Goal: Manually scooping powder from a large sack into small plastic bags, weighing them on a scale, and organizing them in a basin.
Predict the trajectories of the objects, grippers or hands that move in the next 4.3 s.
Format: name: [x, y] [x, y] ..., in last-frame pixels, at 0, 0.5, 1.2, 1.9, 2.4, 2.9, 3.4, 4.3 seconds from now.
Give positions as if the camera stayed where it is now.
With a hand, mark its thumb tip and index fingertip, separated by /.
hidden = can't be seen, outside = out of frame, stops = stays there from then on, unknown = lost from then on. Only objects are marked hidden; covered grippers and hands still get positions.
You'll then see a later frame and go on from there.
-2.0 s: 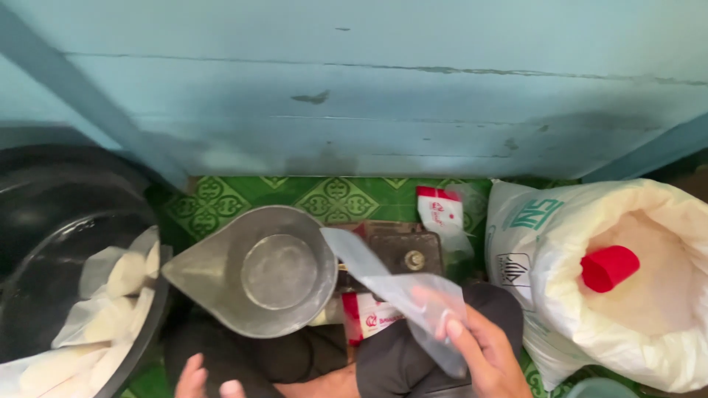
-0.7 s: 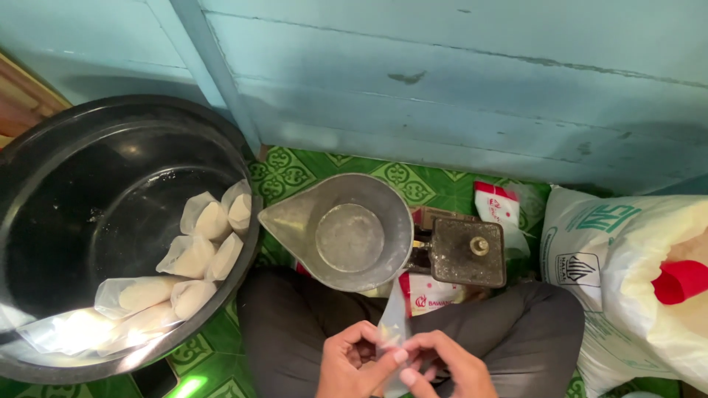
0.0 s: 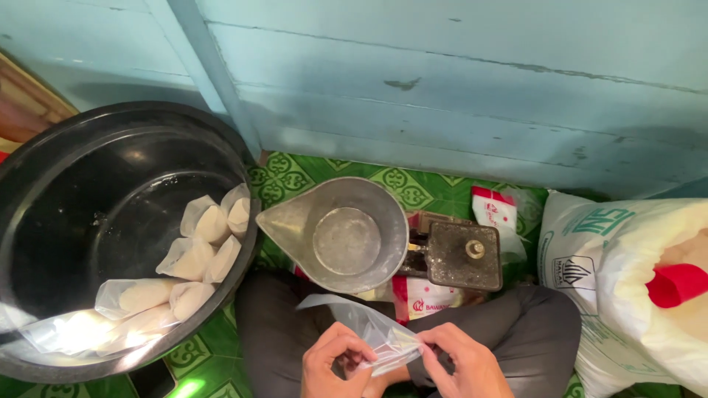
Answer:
small clear plastic bag: [371, 332] [386, 347] [406, 348] [433, 319] [491, 295] [611, 261] [571, 228] [579, 220]
red plastic scoop cup: [677, 284] [677, 284] [677, 284] [677, 284] [677, 284] [677, 284] [647, 260] [668, 252]
left hand: [364, 368]/[371, 365] [380, 374]/[383, 372] [416, 389]/[398, 354] [423, 336]/[431, 313] [479, 320]/[488, 293] [618, 282]/[631, 258] [625, 252]/[633, 236] [631, 255]/[635, 235]
right hand: [425, 354]/[419, 344] [418, 377]/[406, 334] [435, 342]/[446, 336] [457, 345]/[451, 315] [515, 335]/[511, 302] [650, 307]/[651, 279] [646, 260]/[667, 244] [646, 261]/[683, 234]

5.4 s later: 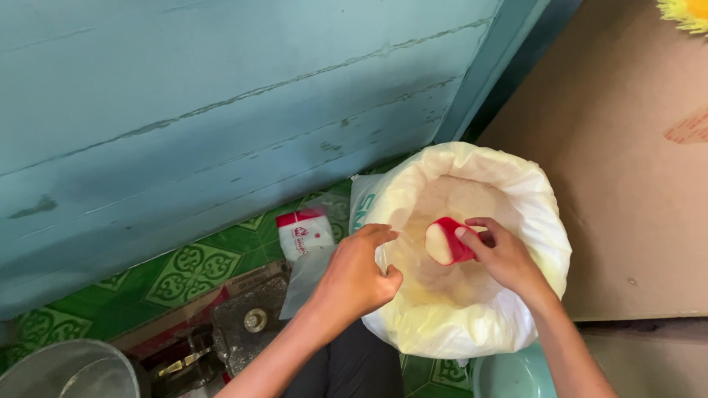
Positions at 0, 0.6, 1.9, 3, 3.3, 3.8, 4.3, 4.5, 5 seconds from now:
small clear plastic bag: [313, 276] [324, 273] [331, 274] [330, 274] [329, 274] [331, 267] [336, 270] stops
red plastic scoop cup: [452, 240] [483, 233] [443, 244] [432, 234] [432, 234] [432, 231] [427, 233] [425, 234] [462, 237]
left hand: [390, 270]/[397, 237] [401, 265]/[402, 230] [408, 268]/[410, 230] [411, 268]/[409, 231] [413, 269]/[407, 232] [412, 272]/[409, 233] [412, 274]/[417, 239] [410, 275]/[416, 240] [400, 277]/[408, 236]
right hand: [461, 233]/[466, 227] [497, 227]/[499, 216] [424, 243]/[462, 230] [411, 242]/[463, 224] [414, 242]/[463, 223] [416, 237]/[463, 217] [407, 239]/[459, 225] [405, 240]/[456, 225] [462, 225]/[480, 219]

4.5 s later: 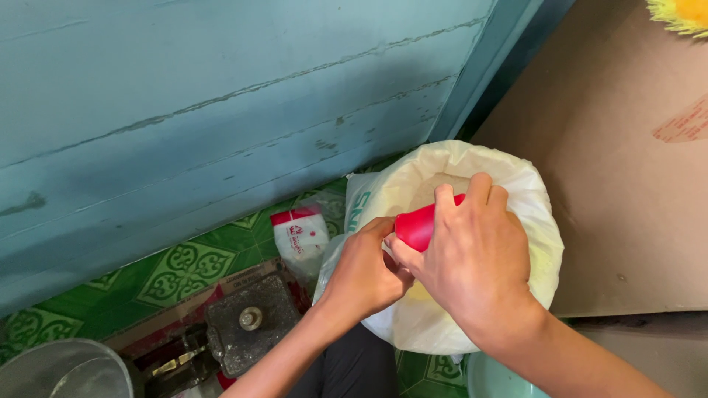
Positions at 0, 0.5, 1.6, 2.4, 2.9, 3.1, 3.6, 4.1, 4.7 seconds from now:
small clear plastic bag: [332, 265] [334, 262] [368, 257] [344, 278] [349, 286] [348, 286] [382, 254] [410, 250] [404, 242]
red plastic scoop cup: [420, 227] [458, 230] [444, 261] [435, 291] [435, 291] [435, 291] [435, 291] [435, 291] [448, 248]
left hand: [407, 269]/[412, 235] [396, 271]/[404, 231] [352, 279]/[365, 232] [333, 282]/[325, 278] [334, 281]/[324, 262] [319, 284]/[325, 261] [355, 264]/[365, 238] [390, 257]/[395, 231] [384, 256]/[385, 223]
right hand: [402, 235]/[451, 219] [458, 219]/[475, 213] [436, 233]/[448, 225] [365, 260]/[363, 256] [369, 272]/[369, 267] [374, 276]/[372, 269] [413, 248]/[411, 242] [432, 249]/[424, 243] [426, 244]/[464, 227]

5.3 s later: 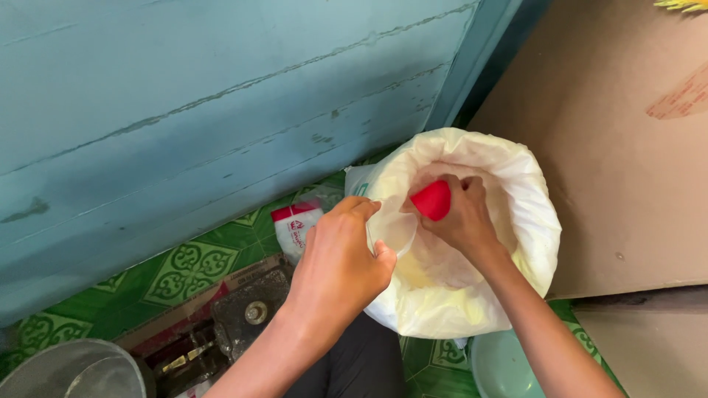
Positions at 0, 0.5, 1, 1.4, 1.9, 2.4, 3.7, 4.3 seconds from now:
small clear plastic bag: [392, 230] [394, 230] [405, 236] [399, 232] stops
red plastic scoop cup: [431, 200] [407, 225] [448, 228] [461, 227] [479, 224] [451, 228] [429, 218] [426, 214]
left hand: [379, 247]/[376, 209] [385, 248]/[384, 206] [401, 255]/[400, 209] [404, 255]/[398, 209] [406, 245]/[397, 206] [407, 246]/[398, 208] [412, 250]/[402, 222] [413, 247]/[403, 217]
right hand: [417, 223]/[445, 179] [411, 255]/[406, 205] [444, 243]/[447, 205] [470, 215]/[469, 205] [483, 208]/[488, 193] [439, 214]/[470, 195] [406, 215]/[457, 187] [406, 213]/[459, 189]

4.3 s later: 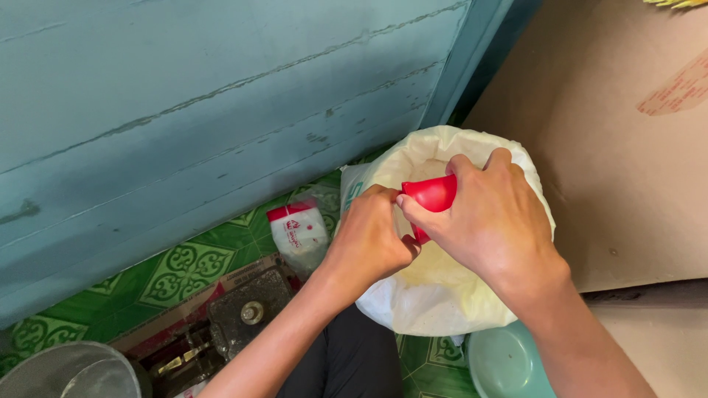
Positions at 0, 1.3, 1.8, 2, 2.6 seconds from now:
red plastic scoop cup: [429, 201] [424, 197] [422, 197] [422, 197] [448, 205]
left hand: [413, 241]/[403, 211] [413, 240]/[406, 211] [413, 237]/[407, 211] [412, 237]/[406, 209] [404, 238]/[404, 196]
right hand: [406, 206]/[458, 184] [406, 203]/[453, 172] [404, 200]/[452, 167] [405, 200]/[453, 169] [442, 194]/[462, 182]

